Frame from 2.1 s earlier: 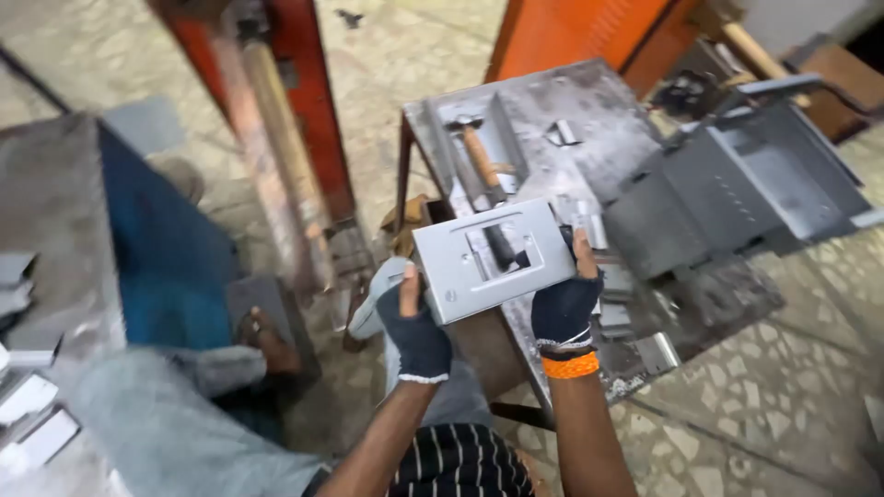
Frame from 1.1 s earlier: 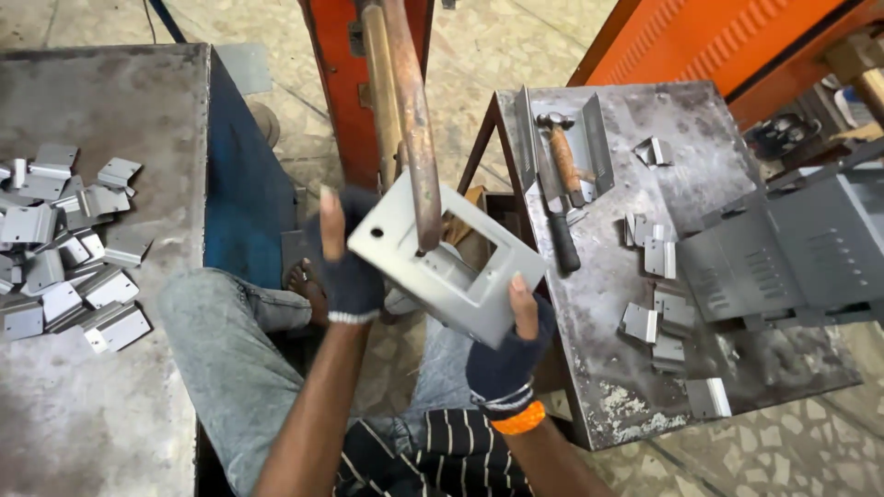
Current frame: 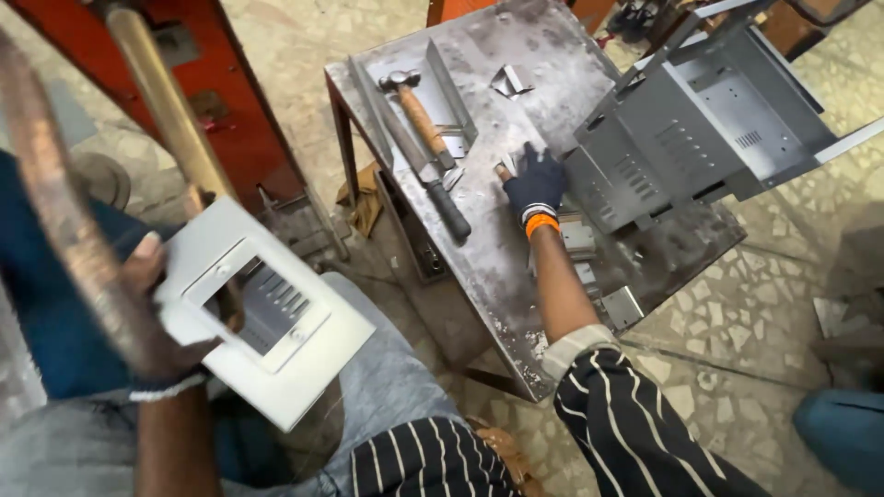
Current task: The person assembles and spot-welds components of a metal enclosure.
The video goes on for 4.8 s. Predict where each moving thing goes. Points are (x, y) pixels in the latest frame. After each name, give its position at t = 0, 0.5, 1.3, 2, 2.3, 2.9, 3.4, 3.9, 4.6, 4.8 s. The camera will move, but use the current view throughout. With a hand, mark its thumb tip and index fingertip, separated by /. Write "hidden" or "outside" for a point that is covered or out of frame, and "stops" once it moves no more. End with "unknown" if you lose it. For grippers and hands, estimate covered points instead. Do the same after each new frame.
gray metal enclosure with window: (265, 312) (263, 311) (276, 311) (261, 312) (257, 312) (257, 325) (290, 314) (308, 315) (293, 309) (296, 312)
small bent metal bracket: (469, 208) (469, 208) (416, 207) (317, 281) (313, 278) (291, 312) (241, 319) stops
left hand: (142, 252)/(166, 259) (148, 260)/(178, 256) (145, 259)/(179, 249) (129, 256)/(170, 258) (130, 255)/(166, 270) (128, 254)/(157, 279) (174, 256)/(197, 255) (211, 283)/(223, 266) (173, 265)/(187, 259) (165, 260)/(193, 272)
right hand: (500, 171)/(529, 144) (471, 224)/(482, 200) (428, 220)/(418, 217) (361, 291)/(338, 278) (363, 300)/(342, 285) (336, 323)/(319, 299) (275, 331)/(261, 292) (295, 335)/(279, 311) (287, 338)/(271, 322) (279, 338)/(266, 325)

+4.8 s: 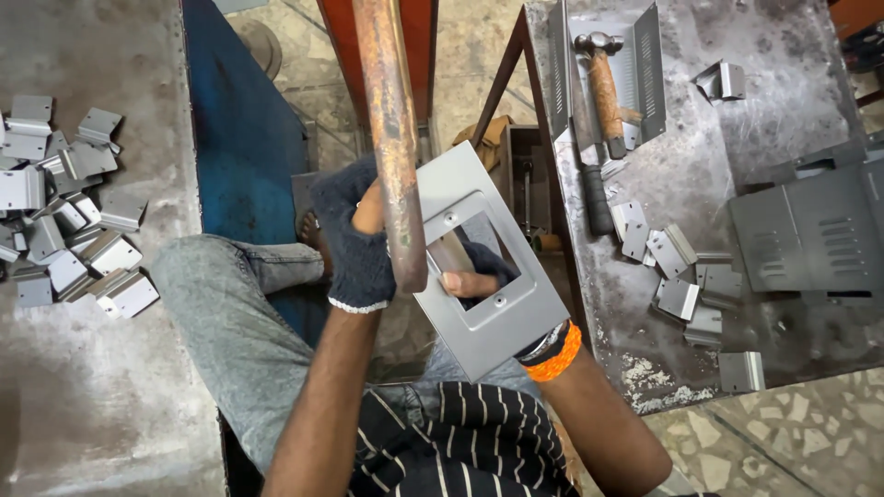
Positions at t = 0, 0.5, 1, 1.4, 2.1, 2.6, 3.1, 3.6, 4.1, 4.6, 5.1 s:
gray metal enclosure with window: (477, 262) (481, 255) (476, 255) (479, 243) (387, 243) (396, 215) (388, 216) (398, 214) (414, 243) (433, 250) (474, 387)
small bent metal bracket: (450, 257) (454, 251) (454, 252) (463, 238) hidden hidden hidden hidden hidden hidden (459, 389)
left hand: (395, 170)/(405, 189) (393, 172)/(397, 189) (387, 175)/(400, 183) (387, 162)/(398, 179) (292, 276)/(263, 232) (395, 301)/(388, 273) (389, 291)/(377, 279) (414, 297)/(400, 274) (399, 319)/(369, 286) (407, 326)/(382, 287) (372, 333)/(395, 327)
right hand: (451, 279)/(431, 259) (451, 278)/(430, 256) (457, 271)/(436, 246) (466, 256)/(443, 226) (483, 215)/(451, 208) (473, 193)/(444, 189) (465, 190)/(431, 193) (483, 194)/(445, 196) (493, 214)/(464, 221) (511, 229)/(487, 212) (539, 386)/(539, 370)

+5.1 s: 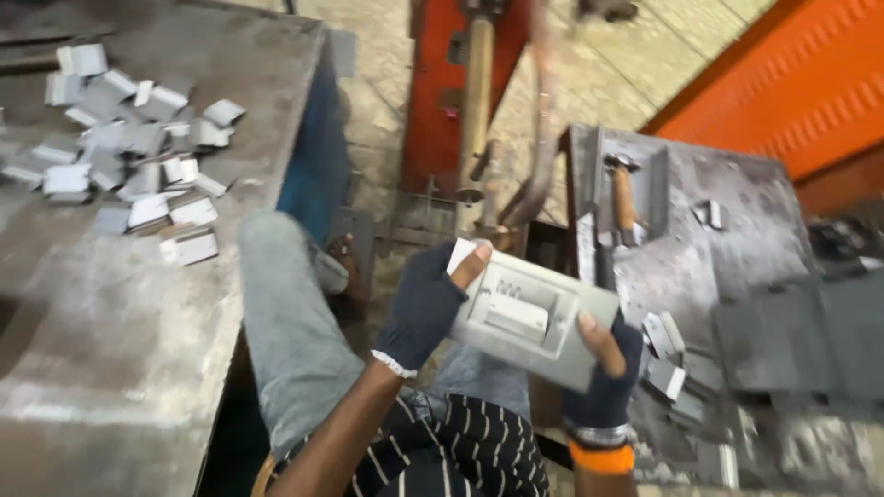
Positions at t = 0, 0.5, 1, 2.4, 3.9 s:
gray metal enclosure with window: (529, 316) (166, 341) (85, 367) hidden hidden
gray metal enclosure with window: hidden hidden hidden outside (580, 314)
small bent metal bracket: (517, 316) (169, 345) (176, 374) hidden hidden
left hand: (474, 243)/(477, 260) (41, 327)/(77, 387) (153, 409)/(150, 417) (744, 300)/(720, 318) (467, 276)/(504, 271)
right hand: (579, 327)/(576, 323) (213, 284)/(223, 266) (189, 341)/(186, 322) outside (668, 277)/(649, 279)

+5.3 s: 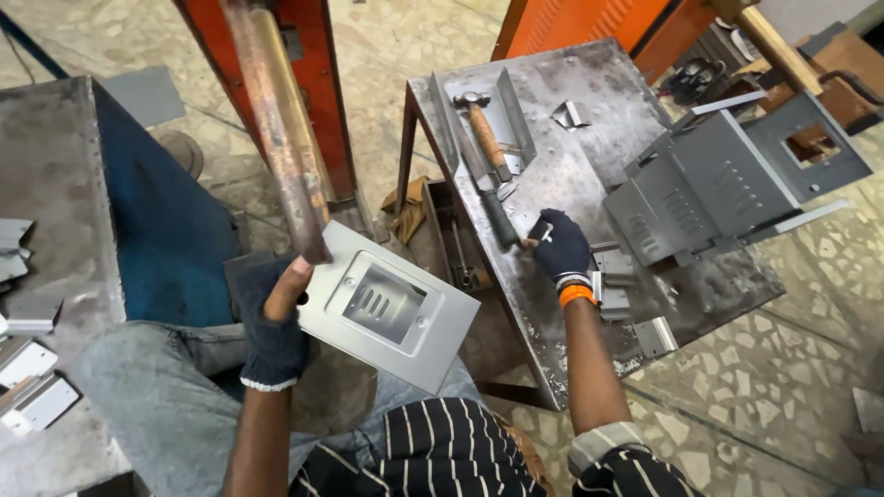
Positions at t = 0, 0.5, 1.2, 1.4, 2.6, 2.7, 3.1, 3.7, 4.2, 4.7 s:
gray metal enclosure with window: (384, 306) (384, 309) (368, 241) (365, 230) (379, 245) (380, 248) (378, 253) (387, 261) (390, 251) (390, 250)
small bent metal bracket: (540, 231) (486, 242) (381, 222) (382, 217) (367, 250) (366, 253) (363, 264) (368, 265) (375, 262) (381, 267)
left hand: (299, 264)/(311, 271) (305, 261)/(312, 287) (293, 179)/(302, 203) (266, 177)/(286, 178) (324, 191)/(319, 194) (317, 192)/(317, 199) (315, 182)/(310, 210) (320, 219)/(317, 215) (323, 214)/(322, 211) (320, 204)/(317, 208)
right hand: (525, 241)/(543, 216) (510, 232)/(492, 223) (429, 222)/(405, 209) (415, 224)/(391, 211) (365, 261)/(350, 244) (364, 264)/(351, 247) (358, 271)/(348, 244) (359, 271)/(349, 257) (370, 270)/(360, 266) (378, 269)/(358, 261)

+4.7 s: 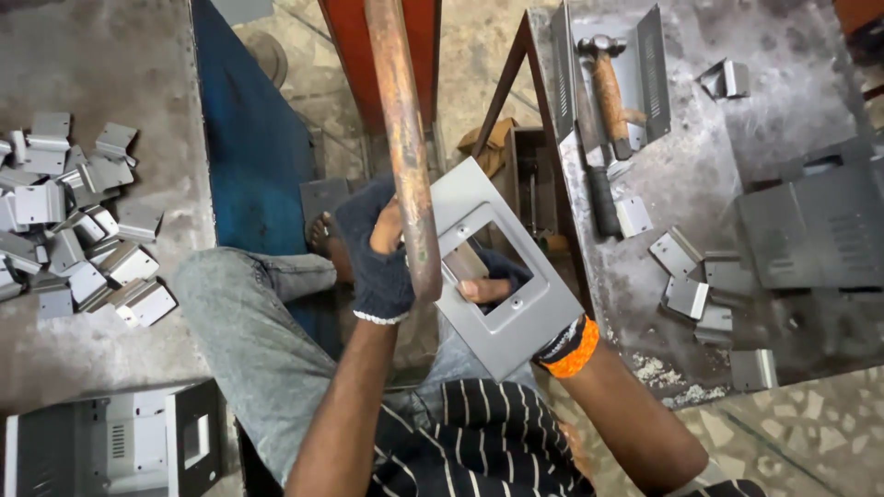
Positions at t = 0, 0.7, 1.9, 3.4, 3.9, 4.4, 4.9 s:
gray metal enclosure with window: (488, 268) (464, 233) (417, 193) (491, 269) (362, 408) (11, 496) outside
small bent metal bracket: (466, 264) (467, 245) hidden (489, 278) (350, 411) outside hidden
left hand: (421, 213)/(413, 209) (337, 208)/(365, 230) (439, 275)/(411, 240) (347, 294)/(322, 223) (218, 384)/(263, 382) outside outside
right hand: (469, 283)/(445, 261) (557, 241)/(535, 214) (490, 192)/(465, 197) (587, 231)/(571, 211) (425, 378)/(421, 356) outside (64, 480)/(36, 449)

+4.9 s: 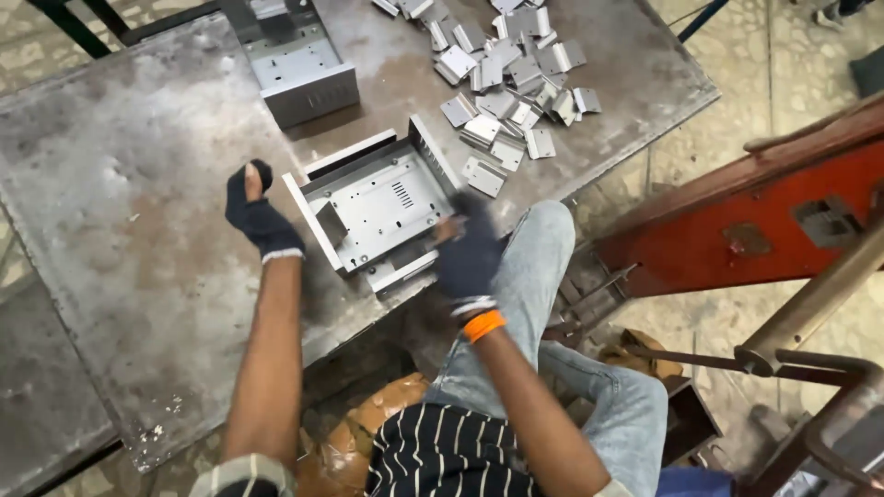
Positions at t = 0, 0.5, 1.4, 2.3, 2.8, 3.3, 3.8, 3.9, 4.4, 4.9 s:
gray metal enclosure with window: outside outside outside outside outside outside outside outside outside (835, 449)
left hand: (247, 170)/(264, 171) (336, 218)/(303, 201) (673, 348)/(674, 343) outside outside outside (775, 436)/(786, 464) (776, 425)/(802, 456) (800, 448)/(807, 480) outside/(867, 400)
right hand: (438, 221)/(456, 192) (452, 206)/(470, 185) (684, 370)/(693, 359) outside outside outside outside outside outside outside

